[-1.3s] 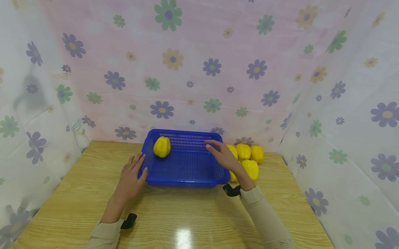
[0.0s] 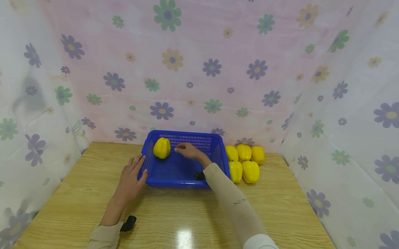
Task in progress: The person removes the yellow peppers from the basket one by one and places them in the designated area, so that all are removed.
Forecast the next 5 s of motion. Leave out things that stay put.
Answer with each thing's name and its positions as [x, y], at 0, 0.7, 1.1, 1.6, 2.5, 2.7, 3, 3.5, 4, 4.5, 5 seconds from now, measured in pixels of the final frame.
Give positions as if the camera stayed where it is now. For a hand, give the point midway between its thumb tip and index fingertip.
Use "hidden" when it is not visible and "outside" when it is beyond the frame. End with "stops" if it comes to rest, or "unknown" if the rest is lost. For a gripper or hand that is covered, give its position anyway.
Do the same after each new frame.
yellow bell pepper: [162, 148] [162, 148] [162, 149] [163, 149] [173, 156] [174, 157] [175, 159] [176, 161] [175, 159] [176, 157] [175, 154]
right hand: [179, 149] [174, 146] [169, 144] [169, 146] [174, 153] [177, 155] [177, 156] [177, 162] [176, 157] [176, 154] [176, 149]

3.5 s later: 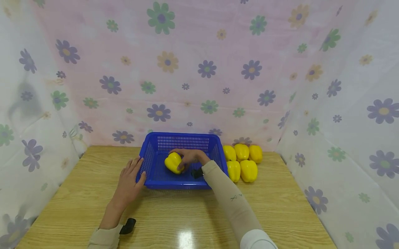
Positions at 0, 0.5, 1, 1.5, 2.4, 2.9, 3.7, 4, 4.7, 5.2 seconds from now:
yellow bell pepper: [174, 163] [173, 161] [174, 158] [173, 155] [182, 158] [187, 167] [208, 187] [219, 190] [249, 190] [267, 183]
right hand: [176, 163] [174, 158] [174, 156] [173, 151] [186, 150] [194, 158] [215, 179] [227, 182] [258, 184] [275, 179]

